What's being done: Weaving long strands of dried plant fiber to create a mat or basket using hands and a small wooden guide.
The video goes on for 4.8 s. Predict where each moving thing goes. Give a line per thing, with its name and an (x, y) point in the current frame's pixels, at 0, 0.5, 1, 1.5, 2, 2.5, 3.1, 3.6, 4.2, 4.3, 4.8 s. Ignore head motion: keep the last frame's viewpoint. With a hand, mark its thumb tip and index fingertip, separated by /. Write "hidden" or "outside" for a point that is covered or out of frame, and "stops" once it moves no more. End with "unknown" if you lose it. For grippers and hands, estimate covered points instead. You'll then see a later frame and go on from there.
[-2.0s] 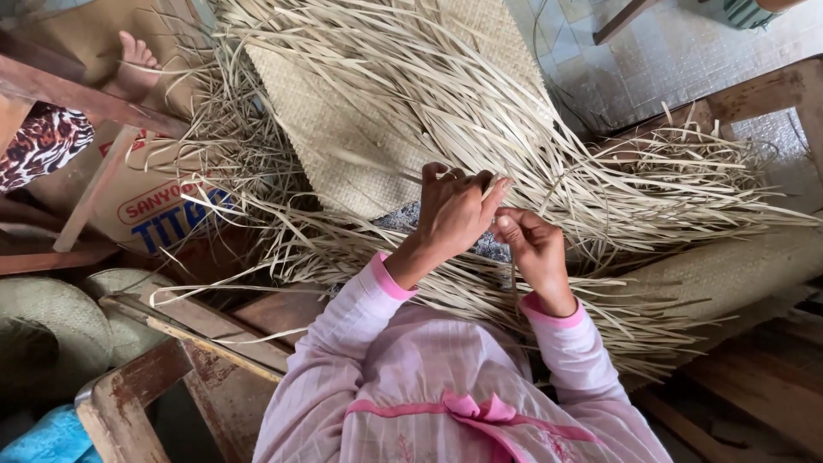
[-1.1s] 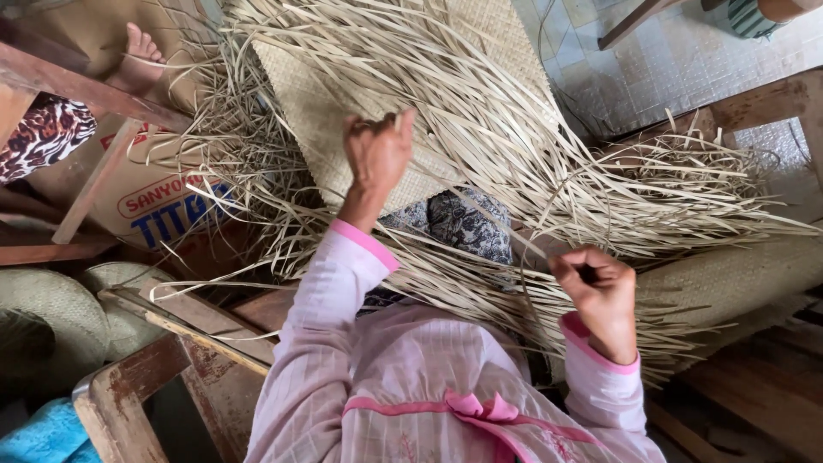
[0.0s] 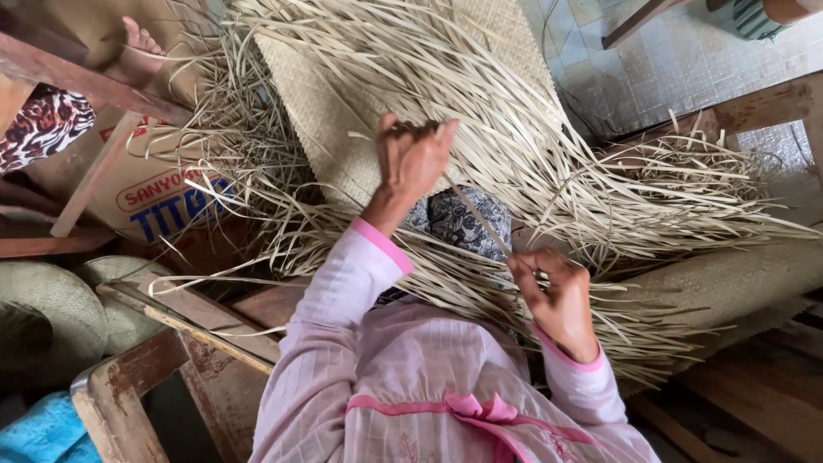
small flat wooden guide: (438, 131) (365, 86) (525, 289) (533, 229) (519, 217) (472, 145) (385, 162) (392, 143) (478, 216) (493, 228) (434, 186)
single dried fiber strand: (476, 216) (566, 275) (544, 266) (528, 244) (517, 236) (487, 217) (538, 215) (505, 205) (505, 242) (507, 245) (514, 212)
left hand: (460, 123)/(439, 151) (382, 76)/(378, 113) (556, 295)/(546, 262) (547, 235)/(524, 225) (534, 217)/(514, 219) (479, 143)/(471, 149) (355, 87)/(383, 115) (396, 138)/(391, 108) (529, 239)/(489, 238) (518, 224)/(481, 232) (348, 118)/(342, 119)
right hand: (514, 258)/(513, 267) (566, 288)/(557, 290) (542, 258)/(536, 272) (510, 247)/(508, 259) (500, 242)/(504, 255) (502, 248)/(498, 251) (545, 231)/(536, 232) (511, 225)/(503, 225) (495, 246)/(495, 258) (493, 244)/(493, 252) (520, 225)/(513, 230)

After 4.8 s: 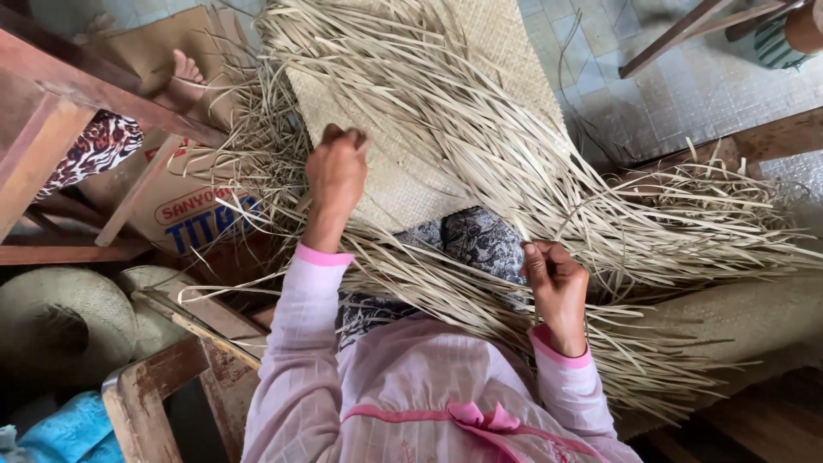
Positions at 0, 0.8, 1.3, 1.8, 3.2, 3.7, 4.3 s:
small flat wooden guide: (445, 205) (389, 163) (336, 176) (363, 170) (484, 167) (464, 155) (360, 100)
single dried fiber strand: (522, 231) (538, 225) (521, 225) (516, 227) (496, 184) (475, 182) (463, 157)
left hand: (367, 142)/(361, 143) (433, 148)/(426, 152) (374, 160)/(371, 157) (394, 162)/(396, 160) (503, 162)/(476, 175) (483, 146)/(456, 172) (377, 48)/(378, 93)
right hand: (528, 245)/(521, 249) (538, 236)/(532, 243) (524, 236)/(518, 243) (520, 239)/(516, 243) (487, 193)/(490, 204) (473, 191)/(473, 204) (517, 174)/(505, 181)

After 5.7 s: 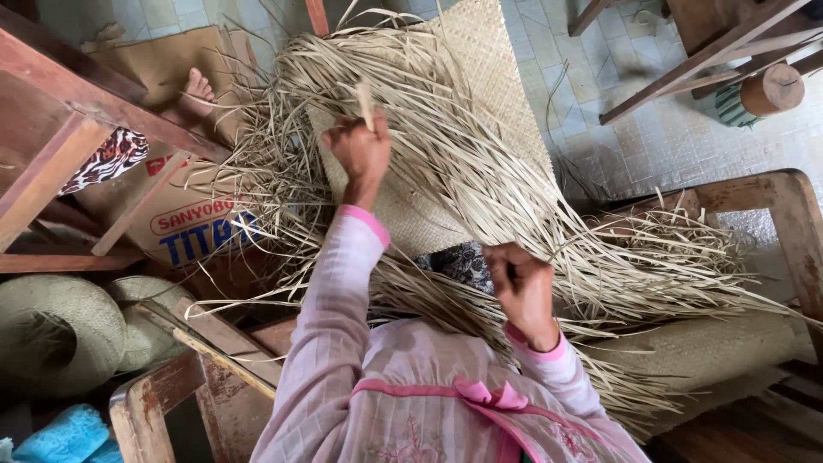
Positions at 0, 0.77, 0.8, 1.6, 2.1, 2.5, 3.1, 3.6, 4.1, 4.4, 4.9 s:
small flat wooden guide: (366, 109) (483, 208) (494, 215) (404, 147) (400, 133) (499, 211) (387, 127) (368, 137) (371, 135) (254, 162) (236, 182)
single dried fiber strand: (437, 203) (494, 235) (499, 236) (471, 228) (463, 230) (493, 243) (456, 223) (472, 219) (485, 220) (561, 250) (701, 241)
left hand: (386, 109)/(381, 132) (505, 205)/(486, 217) (508, 210)/(488, 220) (417, 145)/(408, 152) (420, 141)/(405, 159) (510, 223)/(486, 230) (405, 138)/(390, 151) (395, 146)/(399, 150) (395, 136)/(398, 143) (263, 143)/(277, 143) (217, 173)/(229, 171)
right hand: (490, 251)/(486, 257) (499, 238)/(497, 244) (499, 239)/(497, 245) (515, 251)/(512, 257) (510, 254)/(507, 255) (494, 249)/(494, 256) (534, 277)/(528, 287) (537, 257)/(528, 257) (566, 268)/(554, 261) (609, 247)/(600, 251) (689, 267)/(676, 276)

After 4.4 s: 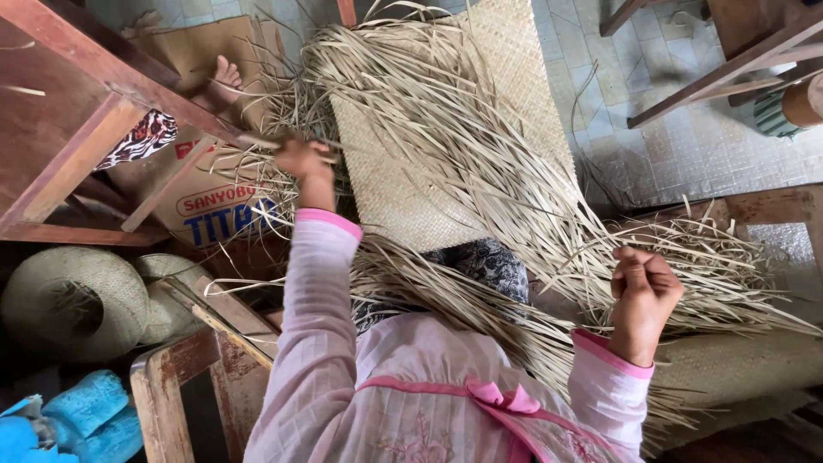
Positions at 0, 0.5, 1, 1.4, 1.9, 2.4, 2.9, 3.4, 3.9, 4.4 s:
small flat wooden guide: (276, 148) (259, 167) (538, 270) (538, 226) (414, 136) (346, 129) (499, 223) (502, 204) (518, 195) (453, 133)
single dried fiber strand: (576, 252) (724, 250) (545, 280) (526, 266) (500, 247) (766, 305) (509, 236) (417, 133) (510, 227) (501, 224)
left hand: (286, 130)/(299, 130) (241, 157)/(253, 156) (532, 264)/(535, 268) (550, 233)/(535, 240) (431, 145)/(430, 161) (364, 134)/(365, 137) (496, 222)/(508, 213) (505, 206)/(515, 198) (537, 198)/(514, 208) (480, 136)/(451, 149)
right hand: (626, 252)/(617, 255) (710, 277)/(695, 284) (536, 276)/(537, 276) (526, 275)/(527, 285) (588, 332)/(586, 334) (777, 390)/(749, 395) (519, 244)/(517, 242) (527, 250)/(523, 256) (517, 232)/(511, 241) (544, 270)/(539, 288)

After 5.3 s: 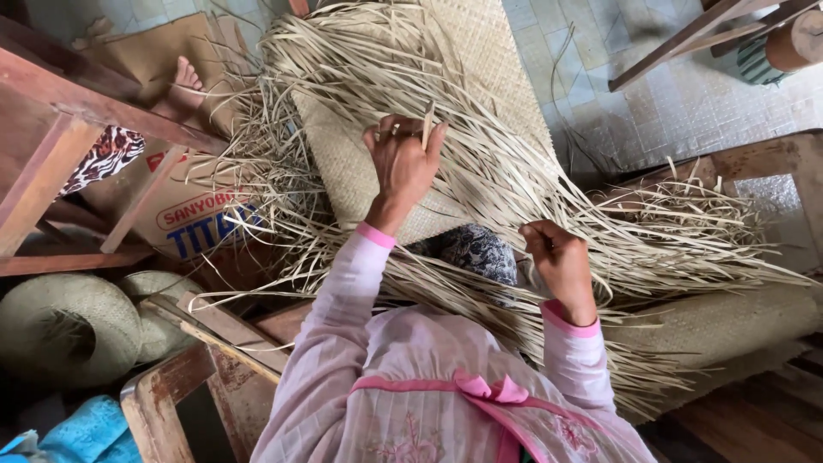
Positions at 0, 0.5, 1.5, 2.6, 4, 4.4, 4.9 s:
small flat wooden guide: (427, 129) (505, 194) (437, 136) (383, 108) (516, 193) (446, 138) (472, 177)
single dried fiber strand: (476, 215) (504, 227) (479, 218) (472, 214) (508, 233) (493, 231) (501, 234)
left hand: (454, 134)/(438, 144) (523, 194)/(500, 207) (469, 133)/(444, 159) (405, 112)/(389, 141) (540, 205)/(507, 223) (464, 143)/(445, 177) (492, 173)/(480, 188)
right hand: (525, 233)/(519, 236) (507, 231)/(506, 243) (522, 232)/(519, 232) (547, 263)/(544, 275) (513, 237)/(508, 248) (540, 272)/(542, 290) (519, 237)/(513, 243)

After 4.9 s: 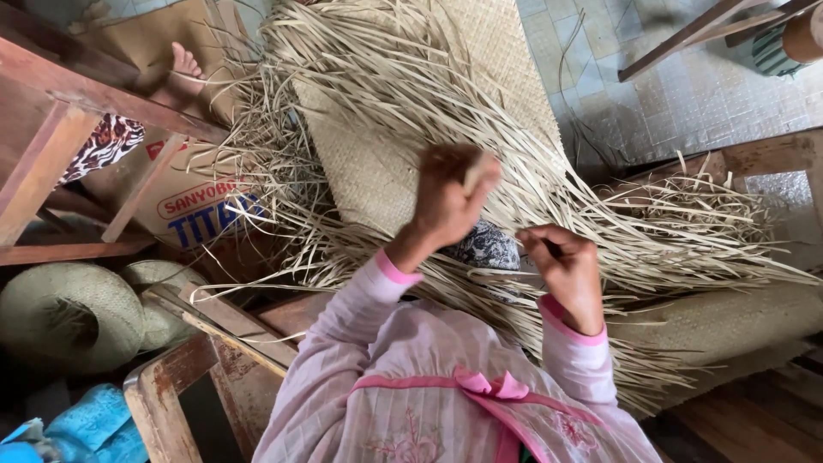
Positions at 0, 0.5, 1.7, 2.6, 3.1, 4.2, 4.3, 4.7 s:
small flat wooden guide: (476, 174) (404, 98) (445, 141) (510, 192) (370, 97) (502, 180) (500, 176) (395, 118)
single dried fiber strand: (504, 231) (472, 213) (479, 216) (505, 223) (462, 201) (504, 219) (499, 223) (492, 220)
left hand: (496, 169)/(484, 184) (433, 104)/(422, 133) (470, 140)/(453, 138) (530, 200)/(498, 213) (391, 96)/(374, 117) (523, 191)/(499, 201) (518, 190)/(494, 198) (423, 129)/(407, 158)
right hand: (523, 235)/(516, 241) (529, 248)/(521, 246) (516, 229)/(514, 235) (508, 225)/(506, 234) (541, 253)/(536, 261) (519, 225)/(512, 230) (512, 229)/(506, 235) (575, 265)/(575, 269)

